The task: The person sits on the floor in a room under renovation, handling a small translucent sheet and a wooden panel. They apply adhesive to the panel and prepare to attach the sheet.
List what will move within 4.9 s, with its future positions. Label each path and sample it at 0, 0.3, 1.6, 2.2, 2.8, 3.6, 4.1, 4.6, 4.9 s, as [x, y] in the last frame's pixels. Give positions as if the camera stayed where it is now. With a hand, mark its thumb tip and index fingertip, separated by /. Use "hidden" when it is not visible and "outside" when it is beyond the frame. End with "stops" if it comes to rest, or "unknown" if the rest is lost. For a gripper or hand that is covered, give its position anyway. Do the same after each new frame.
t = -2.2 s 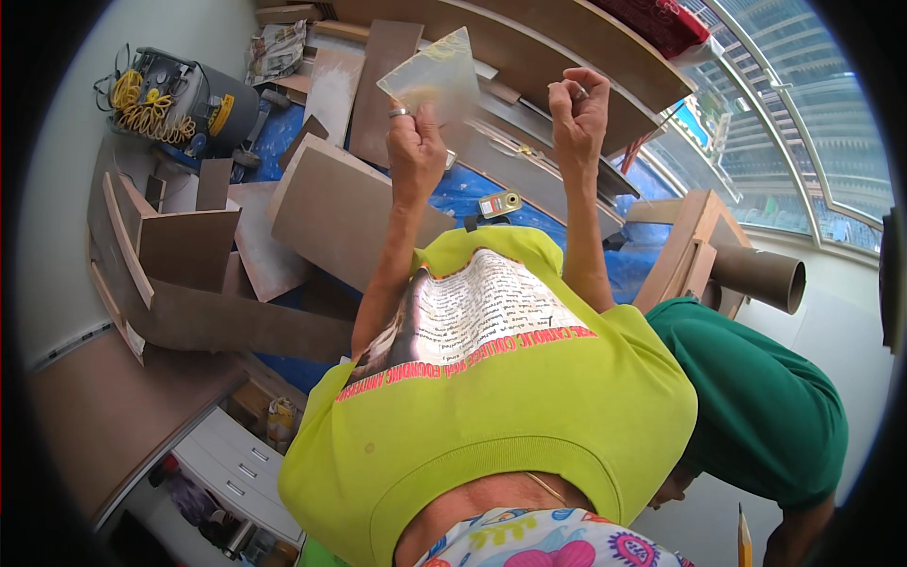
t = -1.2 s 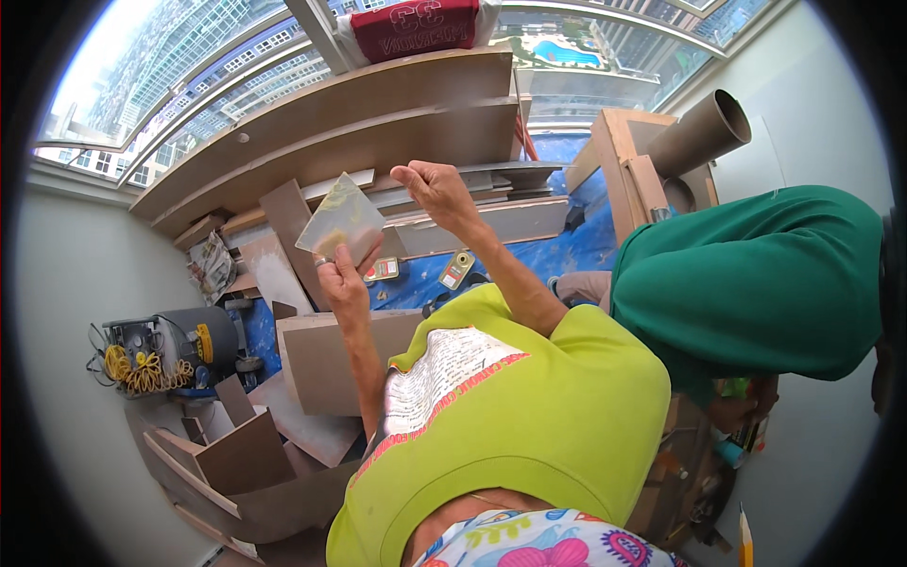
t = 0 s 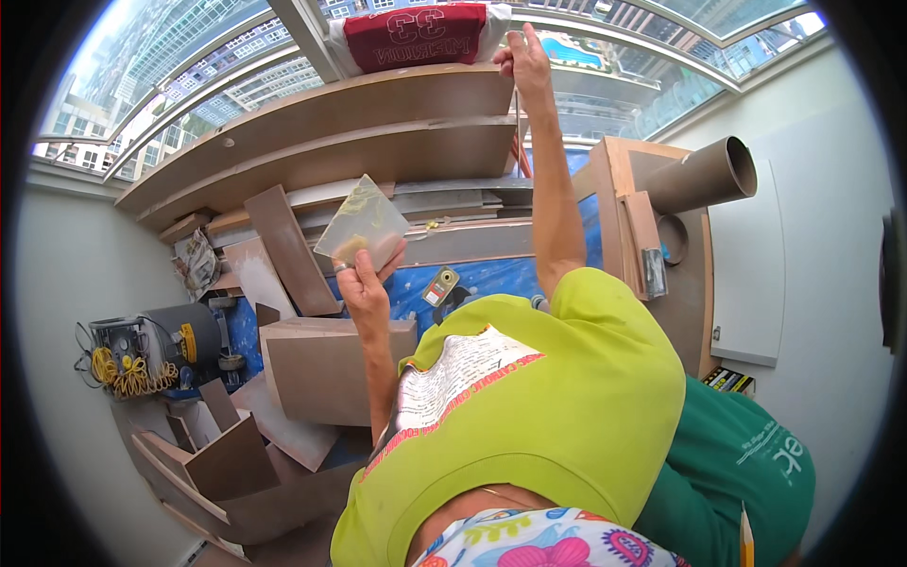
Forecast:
small translucent plastic sheet: [363, 225] [375, 199] [365, 223] [366, 165] [342, 168] [340, 181] [338, 185] [357, 185] [370, 191]
left hand: [362, 250]/[366, 235] [370, 225]/[375, 211] [359, 245]/[367, 227] [362, 188]/[370, 179] [339, 189]/[349, 176] [345, 208]/[348, 193] [342, 208]/[345, 193] [355, 210]/[359, 197] [363, 215]/[370, 203]
right hand: [508, 37]/[512, 31] [438, 97]/[439, 65] [384, 221]/[385, 217] [400, 138]/[392, 121] [363, 155]/[355, 124] [354, 174]/[358, 163] [346, 165]/[361, 168] [370, 179]/[363, 179] [391, 185]/[385, 186]

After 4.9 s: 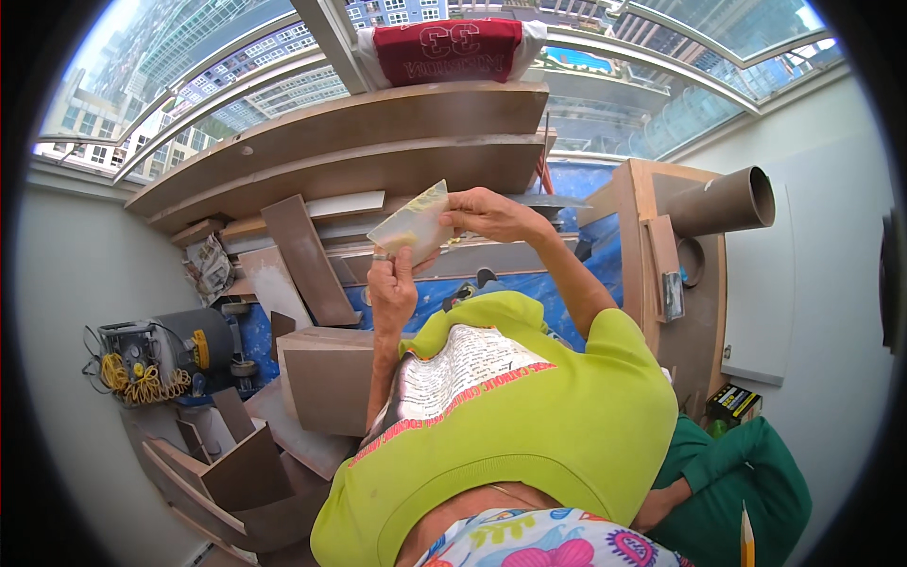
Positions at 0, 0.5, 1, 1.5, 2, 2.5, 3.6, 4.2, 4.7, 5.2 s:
small translucent plastic sheet: [414, 224] [410, 209] [405, 219] [421, 217] [411, 197] [419, 199] [423, 216] [455, 221] [457, 236] [411, 239]
left hand: [406, 248]/[411, 235] [411, 237]/[413, 224] [401, 241]/[406, 229] [412, 241]/[403, 228] [406, 222]/[408, 212] [414, 223]/[414, 209] [408, 234]/[414, 222] [441, 236]/[448, 224] [430, 249]/[431, 236] [401, 259]/[399, 248]
right hand: [438, 221]/[428, 218] [442, 192]/[434, 192] [429, 214]/[431, 207] [448, 206]/[451, 207] [466, 195]/[462, 209] [449, 200]/[448, 183] [466, 177]/[473, 176] [469, 183]/[480, 184] [464, 181]/[484, 182] [422, 210]/[423, 205]

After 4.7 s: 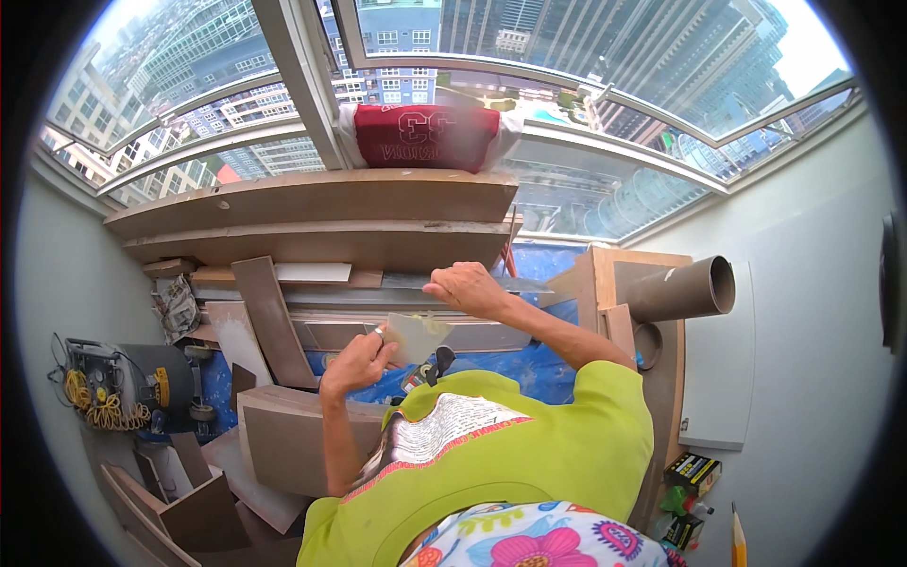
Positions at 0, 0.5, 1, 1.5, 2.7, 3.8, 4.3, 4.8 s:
small translucent plastic sheet: [415, 336] [371, 339] [375, 384] [368, 428] [382, 483] [380, 474] [370, 477] [336, 515]
left hand: [389, 347]/[391, 334] [361, 357]/[360, 344] [366, 402]/[368, 401] [361, 450]/[361, 448] [380, 501]/[387, 498] [384, 491]/[378, 481] [368, 482]/[371, 475] [350, 519]/[344, 518]
right hand: [425, 290]/[444, 289] [383, 313]/[385, 306] [395, 357]/[390, 353] [375, 349]/[385, 365] [357, 385]/[373, 387] [383, 479]/[388, 465] [383, 468]/[385, 464] [332, 516]/[330, 508]

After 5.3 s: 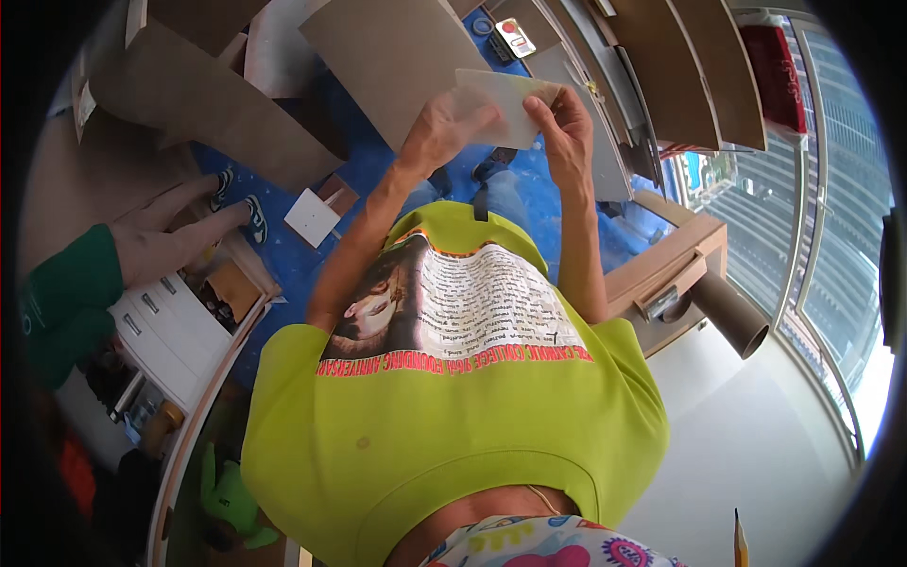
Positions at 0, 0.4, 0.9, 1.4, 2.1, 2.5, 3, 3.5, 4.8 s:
small translucent plastic sheet: [503, 106] [526, 114] [539, 115] [550, 118] [559, 125] [558, 117] [554, 132] [562, 139] [600, 140]
left hand: [494, 110]/[498, 106] [514, 121]/[526, 113] [514, 73]/[517, 106] [536, 104]/[541, 105] [548, 102]/[538, 114] [546, 93]/[543, 107] [535, 126]/[546, 129] [547, 121]/[551, 138] [562, 153]/[587, 141]
right hand: [529, 103]/[530, 98] [553, 113]/[553, 106] [552, 124]/[563, 121] [565, 131]/[576, 128] [574, 139]/[585, 144] [570, 134]/[583, 129] [582, 142]/[585, 133] [590, 145]/[594, 143] [621, 153]/[626, 145]

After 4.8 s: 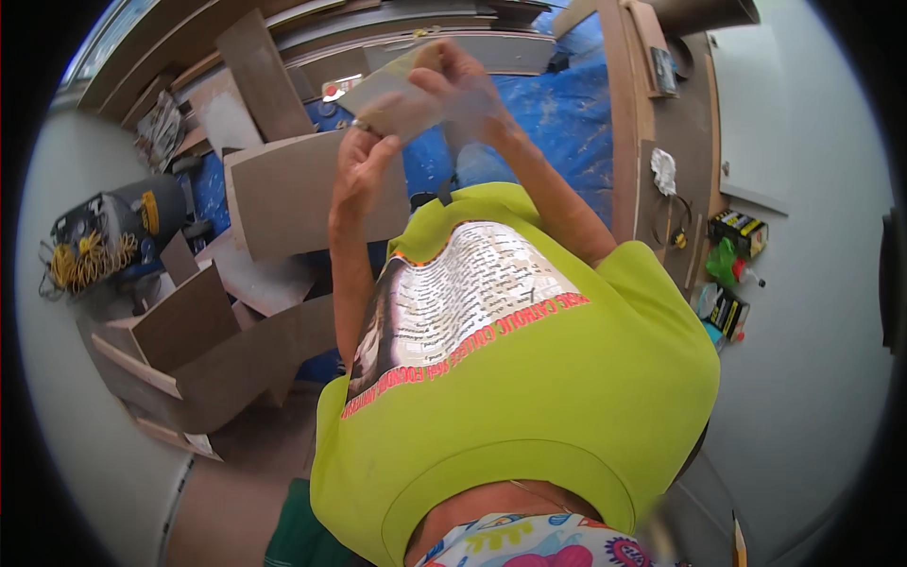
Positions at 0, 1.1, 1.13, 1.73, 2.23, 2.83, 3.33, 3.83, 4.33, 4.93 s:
small translucent plastic sheet: [397, 94] [384, 98] [386, 96] [393, 112] [393, 143] [395, 143] [322, 196] [362, 175] [396, 142] [450, 125]
left hand: [397, 136]/[399, 103] [391, 130]/[385, 108] [392, 130]/[386, 107] [394, 142]/[389, 110] [387, 173]/[390, 145] [378, 174]/[376, 141] [333, 186]/[347, 195] [375, 166]/[386, 178] [390, 157]/[403, 150] [378, 230]/[390, 232]
right hand: [412, 79]/[412, 67] [404, 100]/[403, 110] [410, 97]/[410, 109] [465, 80]/[466, 58] [419, 111]/[419, 105] [427, 105]/[426, 118] [463, 78]/[463, 90] [448, 113]/[456, 126] [405, 165]/[399, 154] [448, 129]/[445, 139]

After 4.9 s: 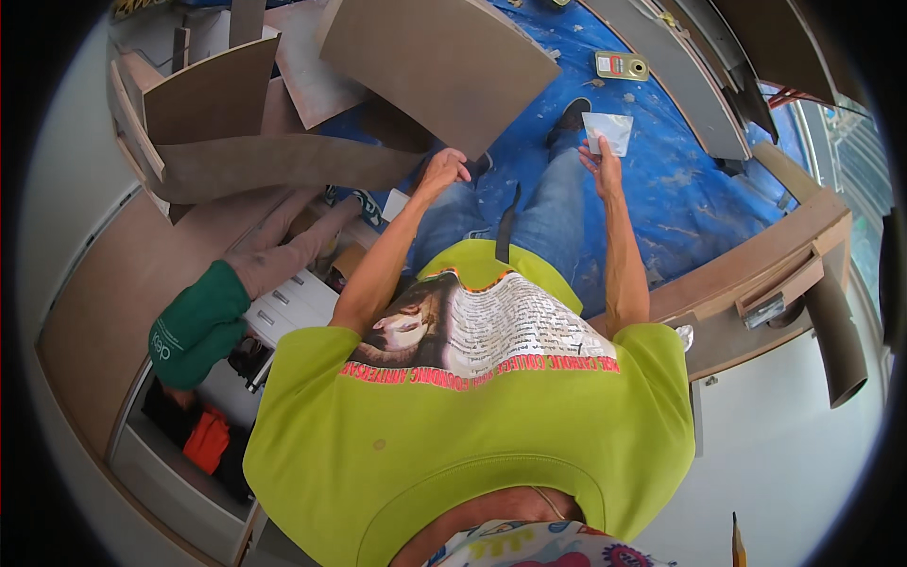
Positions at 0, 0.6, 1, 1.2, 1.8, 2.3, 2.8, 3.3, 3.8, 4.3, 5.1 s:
small translucent plastic sheet: [607, 133] [542, 102] [542, 77] [539, 92] [533, 99] [543, 108] [557, 103] [582, 62] [578, 113] [562, 140] [616, 153]
brown laminated wooden panel: [439, 61] [439, 61] [421, 69] [434, 60] [434, 56] [437, 56] [438, 57] [451, 45] [457, 35] [453, 28] [453, 28]
left hand: [456, 154]/[465, 162] [395, 110]/[391, 107] [384, 121]/[392, 122] [392, 117]/[398, 120] [383, 100]/[385, 101] [381, 84]/[386, 90] [379, 75]/[387, 81] [395, 67]/[403, 71] [402, 77]/[405, 79] [399, 78]/[404, 86] [589, 90]/[584, 95]
right hand: [601, 137]/[590, 134] [536, 106]/[536, 107] [530, 84]/[533, 85] [533, 95]/[535, 96] [525, 104]/[523, 105] [535, 111]/[536, 112] [549, 103]/[547, 100] [575, 64]/[577, 64] [572, 114]/[569, 114] [554, 141]/[553, 142] [611, 154]/[601, 154]

